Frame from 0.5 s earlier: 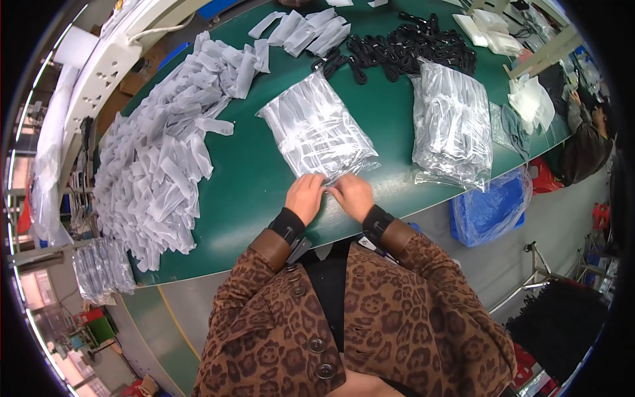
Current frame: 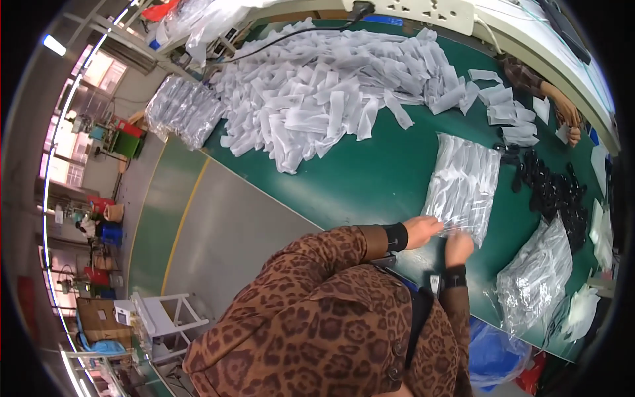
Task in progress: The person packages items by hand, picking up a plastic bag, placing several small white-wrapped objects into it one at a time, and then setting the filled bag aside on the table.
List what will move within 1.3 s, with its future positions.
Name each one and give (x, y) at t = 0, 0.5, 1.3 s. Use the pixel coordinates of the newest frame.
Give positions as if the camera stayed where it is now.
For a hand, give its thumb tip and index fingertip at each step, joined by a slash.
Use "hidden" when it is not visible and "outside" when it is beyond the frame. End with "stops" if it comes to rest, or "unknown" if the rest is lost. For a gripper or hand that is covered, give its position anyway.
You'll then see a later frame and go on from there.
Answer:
left hand: (425, 232)/(435, 228) (414, 224)/(418, 221) (413, 212)/(397, 211)
right hand: (450, 228)/(451, 233) (417, 215)/(419, 219) (467, 234)/(469, 244)

